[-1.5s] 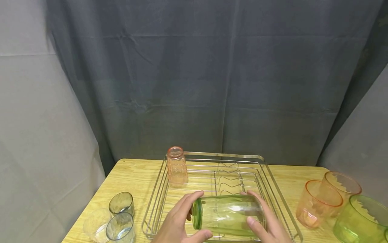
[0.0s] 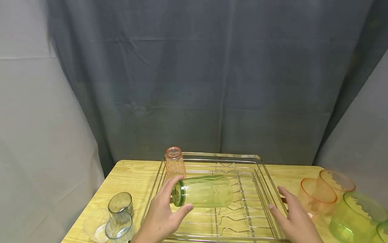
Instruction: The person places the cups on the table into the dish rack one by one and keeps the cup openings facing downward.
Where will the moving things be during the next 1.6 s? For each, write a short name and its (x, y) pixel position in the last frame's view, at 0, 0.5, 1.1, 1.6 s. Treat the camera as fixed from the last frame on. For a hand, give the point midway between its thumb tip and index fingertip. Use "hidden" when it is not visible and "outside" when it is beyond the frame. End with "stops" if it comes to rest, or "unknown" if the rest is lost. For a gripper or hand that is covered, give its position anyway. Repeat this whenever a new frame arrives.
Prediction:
green plastic tumbler: (202, 192) (198, 181) (199, 167) (203, 160)
left hand: (195, 187) (193, 174) (195, 158) (204, 148)

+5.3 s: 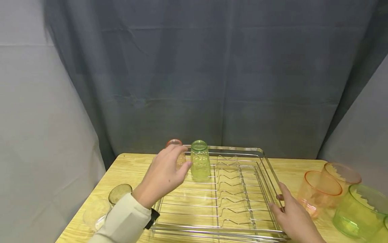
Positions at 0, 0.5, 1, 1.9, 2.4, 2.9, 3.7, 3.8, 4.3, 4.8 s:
left hand: (195, 156) (174, 178) (168, 183) (161, 182) stops
right hand: (275, 189) (275, 188) (276, 189) (276, 189) (276, 190) (276, 189) (279, 188) (284, 186) (301, 175) (304, 173)

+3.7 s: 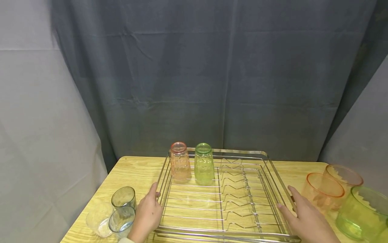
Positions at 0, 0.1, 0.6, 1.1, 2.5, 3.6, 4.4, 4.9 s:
orange plastic tumbler: (321, 195) (321, 195) (321, 195) (321, 195) (314, 196) (313, 201) (318, 188) (316, 185)
right hand: (285, 191) (289, 189) (307, 178) (310, 176) (307, 187) (307, 186) (319, 177) (317, 177)

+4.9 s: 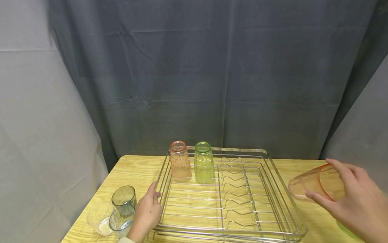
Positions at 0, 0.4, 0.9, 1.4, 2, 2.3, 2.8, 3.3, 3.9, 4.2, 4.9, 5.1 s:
orange plastic tumbler: (315, 184) (297, 184) (273, 190) (266, 191) (255, 191) (251, 194) (243, 195) (233, 199) (232, 200) (231, 201) (224, 202) (217, 201)
left hand: (164, 184) (163, 184) (164, 184) (164, 184) (164, 184) (178, 183) (217, 196) (219, 197) (217, 196) (215, 198) (212, 196) (206, 194)
right hand: (317, 175) (304, 177) (282, 183) (277, 182) (268, 181) (264, 183) (260, 184) (253, 186) (249, 188) (248, 187) (244, 190) (253, 184)

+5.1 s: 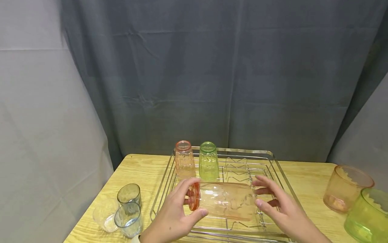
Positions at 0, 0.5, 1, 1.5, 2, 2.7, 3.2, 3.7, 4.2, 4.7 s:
orange plastic tumbler: (222, 200) (200, 186) (187, 180) (182, 180) (179, 177) (178, 173) (180, 173) stops
left hand: (211, 193) (193, 179) (180, 174) (176, 172) (176, 165) (181, 159) (184, 158) (187, 158) (189, 162) (191, 162)
right hand: (258, 185) (284, 184) (288, 186) stops

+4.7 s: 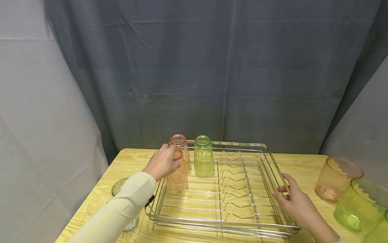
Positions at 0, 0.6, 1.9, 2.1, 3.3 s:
left hand: (185, 156) (184, 154) (171, 172) (170, 174) (165, 178)

